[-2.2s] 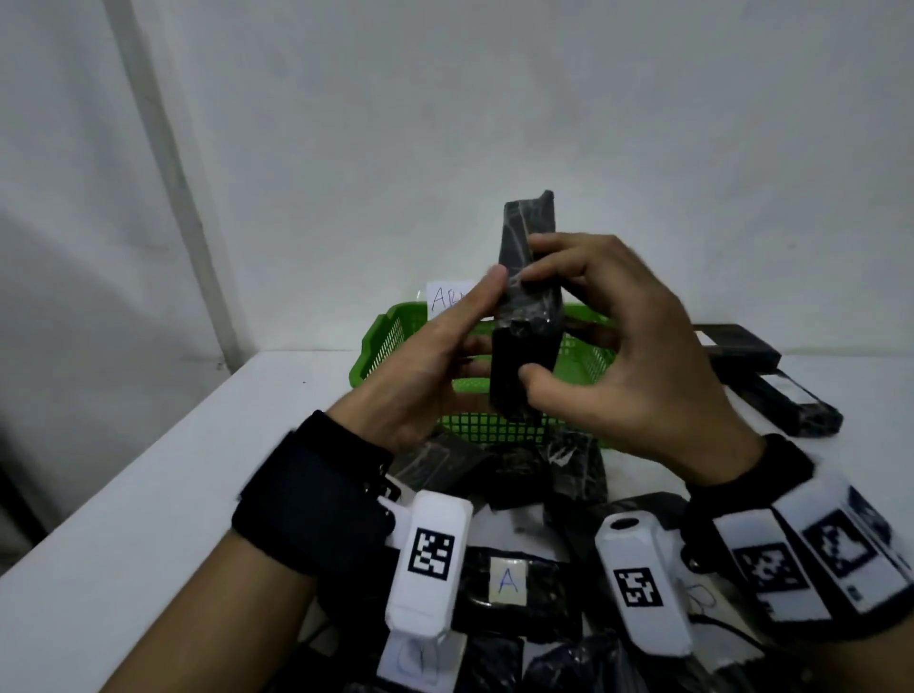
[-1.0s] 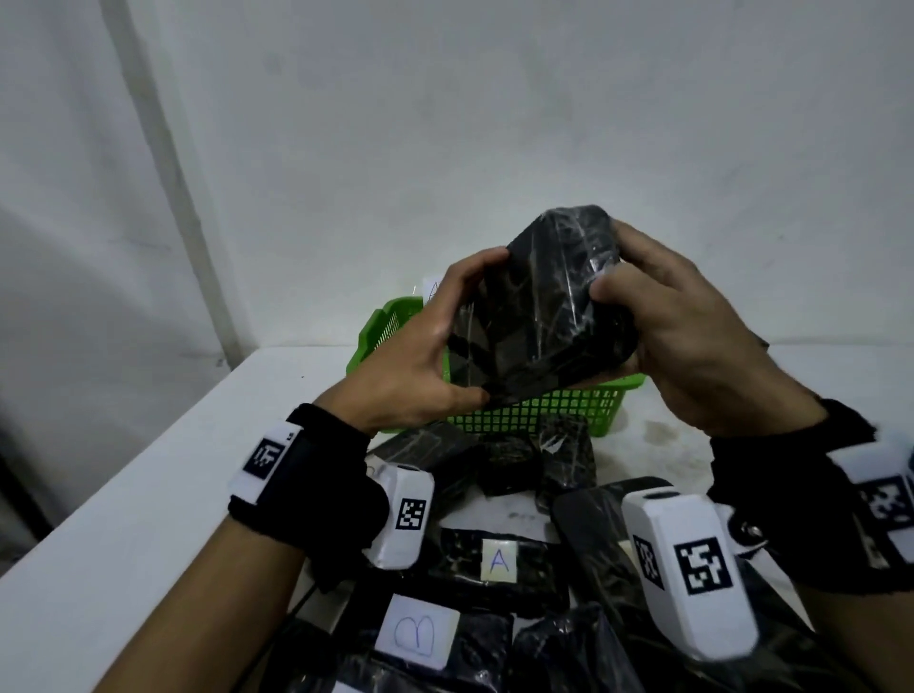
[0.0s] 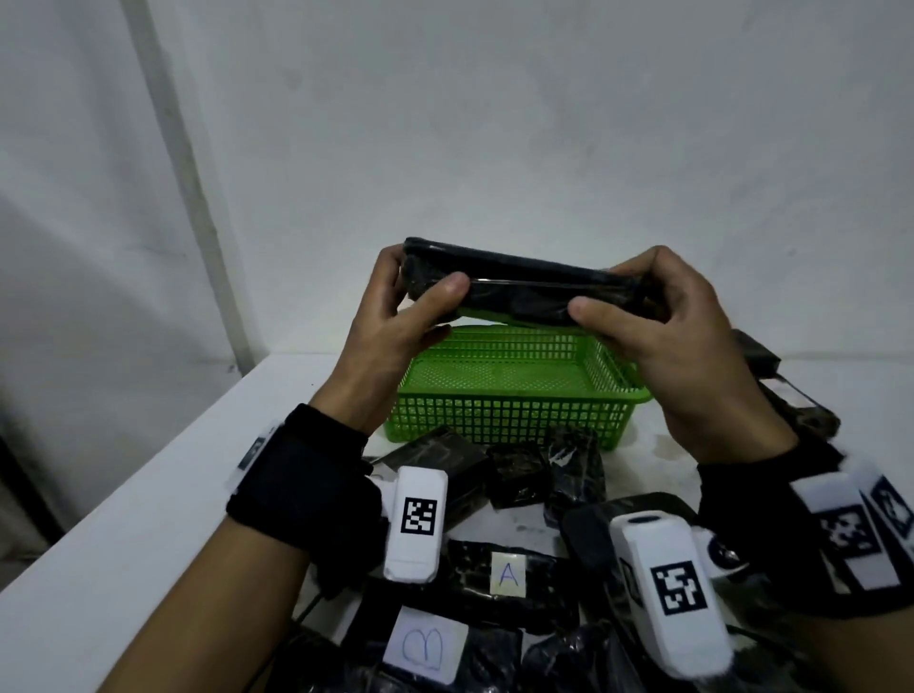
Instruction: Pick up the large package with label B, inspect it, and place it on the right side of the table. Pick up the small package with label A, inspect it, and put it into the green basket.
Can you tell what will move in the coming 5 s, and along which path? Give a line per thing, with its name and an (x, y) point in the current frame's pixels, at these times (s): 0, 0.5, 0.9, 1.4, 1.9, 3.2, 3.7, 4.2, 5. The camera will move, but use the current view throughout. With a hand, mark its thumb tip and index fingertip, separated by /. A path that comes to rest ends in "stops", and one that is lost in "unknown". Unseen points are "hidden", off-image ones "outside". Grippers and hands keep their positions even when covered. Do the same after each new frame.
large flat black package with label B: (531, 286) (531, 297) (568, 305) (753, 338) (689, 407) (677, 408) stops
slim black package with yellow label A: hidden hidden hidden hidden hidden hidden hidden (352, 471) (367, 354)
long thick black box with label B: (433, 462) (433, 462) (433, 462) hidden hidden hidden (342, 520) (321, 557) (470, 473)
left hand: (463, 276)/(448, 262) (445, 292)/(430, 241) (477, 295)/(466, 250) (669, 254)/(628, 261) (699, 376)/(684, 378) (589, 351)/(586, 352) (340, 521)/(343, 463) (328, 463)/(330, 471) (307, 372)/(313, 346)
right hand: (561, 301)/(599, 289) (566, 374)/(597, 212) (603, 373)/(615, 242) (785, 373)/(771, 327) (719, 436)/(687, 410) (620, 315)/(597, 331) (431, 532)/(375, 454) (343, 514)/(371, 494) (375, 365)/(395, 338)

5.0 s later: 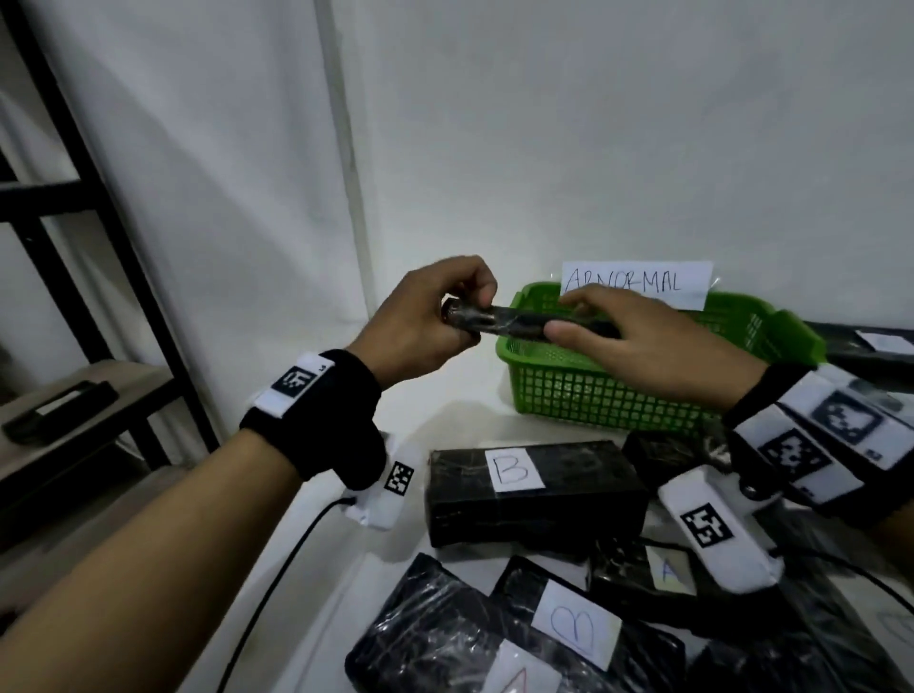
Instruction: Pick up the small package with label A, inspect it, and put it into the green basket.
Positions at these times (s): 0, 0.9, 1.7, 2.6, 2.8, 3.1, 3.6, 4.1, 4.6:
slim black package with yellow label A: (528, 323) (734, 278) (739, 274) (763, 273) (765, 295) (784, 271) (788, 279) (763, 269) (799, 265)
left hand: (469, 335)/(484, 310) (702, 284)/(698, 256) (687, 249)/(677, 257) (701, 275)/(703, 260) (716, 293)/(720, 263) (715, 266)/(723, 246) (726, 284)/(715, 268) (697, 280)/(698, 242) (671, 264)/(720, 228)
right hand: (542, 334)/(551, 309) (787, 283)/(788, 228) (770, 271)/(797, 240) (807, 267)/(836, 220) (790, 299)/(809, 262) (807, 279)/(837, 239) (804, 286)/(837, 238) (862, 256)/(835, 220) (853, 249)/(857, 237)

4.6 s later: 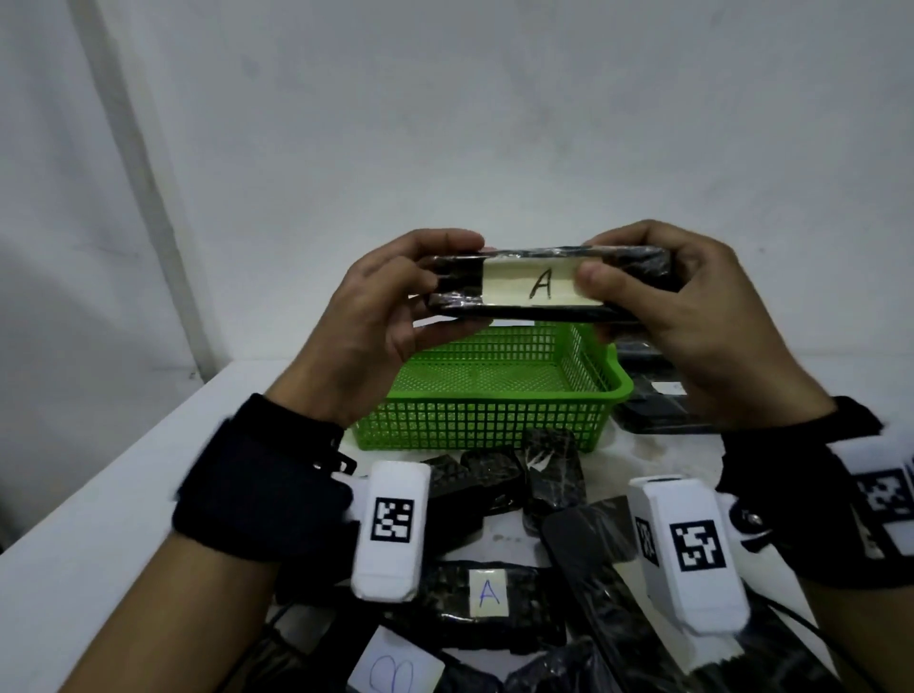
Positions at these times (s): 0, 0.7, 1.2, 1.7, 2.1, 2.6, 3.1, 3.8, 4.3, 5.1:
slim black package with yellow label A: (546, 284) (541, 310) (529, 305) (510, 301) (525, 301) (539, 307) (507, 302) (536, 341) (517, 310) (468, 286)
left hand: (441, 289)/(476, 253) (500, 293)/(513, 287) (494, 277)/(496, 280) (478, 270)/(493, 295) (515, 337)/(507, 293) (523, 369)/(523, 311) (479, 323)/(478, 279) (525, 393)/(529, 351) (489, 353)/(501, 288) (478, 341)/(472, 296)
right hand: (578, 269)/(583, 258) (531, 345)/(522, 278) (508, 311)/(513, 261) (529, 323)/(499, 274) (542, 282)/(551, 245) (528, 315)/(542, 266) (534, 296)/(522, 273) (529, 316)/(527, 283) (561, 262)/(534, 273) (500, 359)/(524, 316)

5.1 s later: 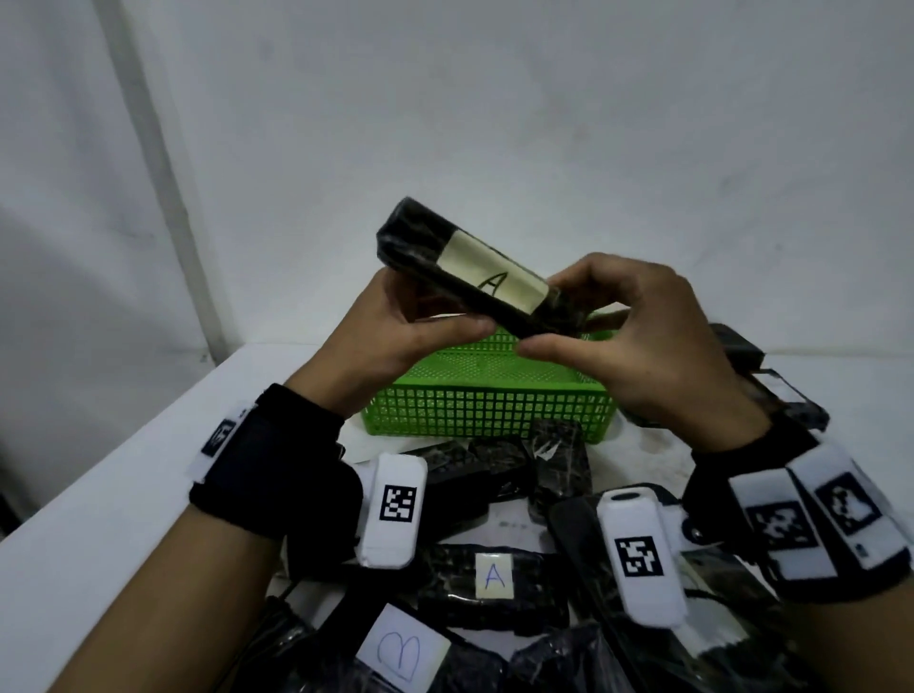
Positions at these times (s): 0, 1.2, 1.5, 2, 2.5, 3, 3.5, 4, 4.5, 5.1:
slim black package with yellow label A: (483, 274) (455, 301) (451, 333) (438, 354) (460, 351) stops
small boxy black package with white label A: (566, 663) (566, 663) (566, 663) (566, 663) (566, 663) (566, 663) outside (494, 282) (510, 301) (537, 282)
left hand: (492, 329)/(487, 284) (386, 287)/(383, 252) (396, 320)/(410, 321) (407, 330)/(419, 339) (400, 331)/(419, 337) (476, 369)/(495, 376) (452, 445)/(466, 454) (471, 295)/(475, 209) (492, 305)/(468, 264) (505, 260)/(499, 235)
right hand: (513, 347)/(538, 305) (452, 283)/(445, 277) (444, 326)/(439, 316) (426, 349)/(432, 343) (431, 307)/(437, 305) (523, 398)/(524, 387) outside/(489, 649) (537, 207)/(501, 281) (516, 305)/(525, 263) (536, 309)/(556, 213)

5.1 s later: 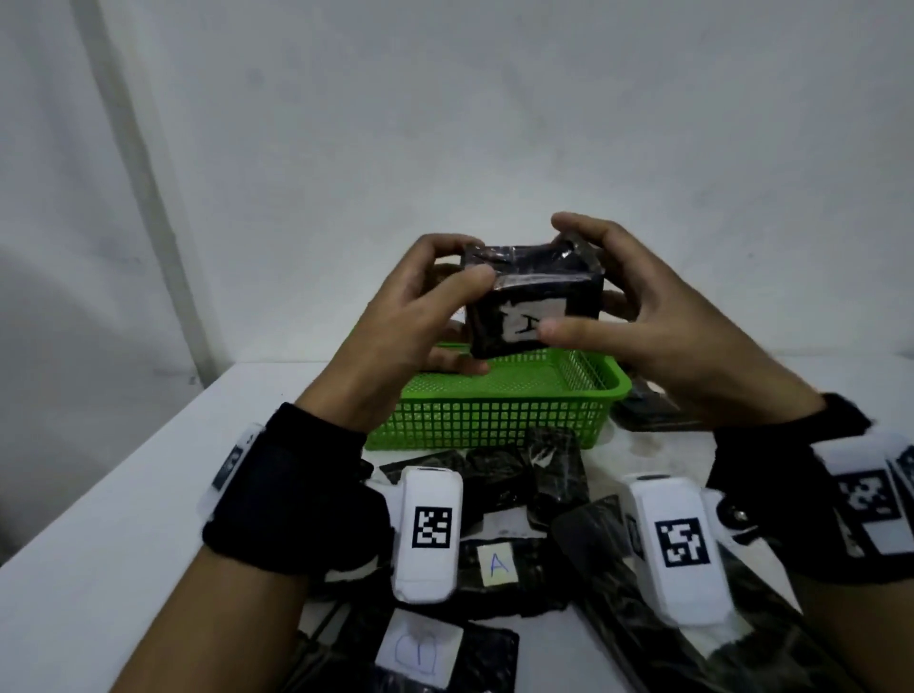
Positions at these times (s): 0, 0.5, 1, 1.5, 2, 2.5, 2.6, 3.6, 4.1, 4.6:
small boxy black package with white label A: (531, 297) (536, 320) (524, 318) (521, 309) (522, 324) (524, 306) (522, 301) (543, 310) (516, 319) (529, 296)
left hand: (499, 276)/(491, 253) (511, 339)/(503, 275) (508, 322)/(501, 268) (510, 305)/(486, 265) (496, 321)/(490, 291) (494, 280)/(490, 272) (498, 303)/(485, 270) (507, 304)/(505, 262) (507, 317)/(489, 266) (478, 304)/(501, 271)
right hand: (530, 322)/(544, 230) (544, 320)/(561, 276) (536, 297)/(533, 279) (535, 295)/(552, 292) (540, 319)/(530, 293) (541, 330)/(552, 223) (534, 309)/(548, 227) (551, 297)/(553, 281) (545, 292)/(534, 264) (548, 308)/(558, 260)

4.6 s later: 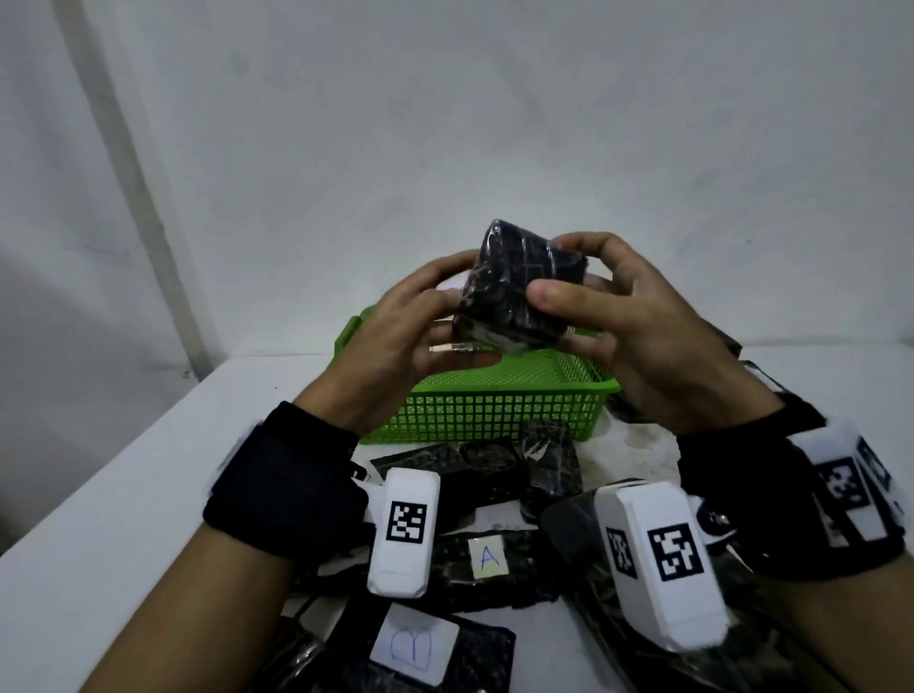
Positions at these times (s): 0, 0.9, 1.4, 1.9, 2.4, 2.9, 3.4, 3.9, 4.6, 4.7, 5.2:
small boxy black package with white label A: (520, 287) (515, 300) (518, 285) (524, 316) (513, 301) (514, 308) (530, 306) (501, 283) (528, 342) (527, 340) (516, 330)
left hand: (467, 296)/(491, 262) (484, 293)/(474, 284) (477, 287)/(479, 270) (511, 333)/(491, 269) (494, 330)/(489, 233) (482, 303)/(474, 258) (487, 302)/(488, 269) (468, 239)/(463, 240) (459, 235)/(471, 270) (458, 237)/(471, 272) (456, 283)/(454, 305)
right hand: (537, 300)/(548, 250) (516, 289)/(546, 241) (513, 336)/(550, 198) (529, 313)/(536, 257) (535, 293)/(535, 258) (502, 335)/(514, 262) (514, 314)/(532, 262) (504, 291)/(489, 254) (522, 331)/(517, 320) (525, 333)/(521, 319) (498, 346)/(507, 325)

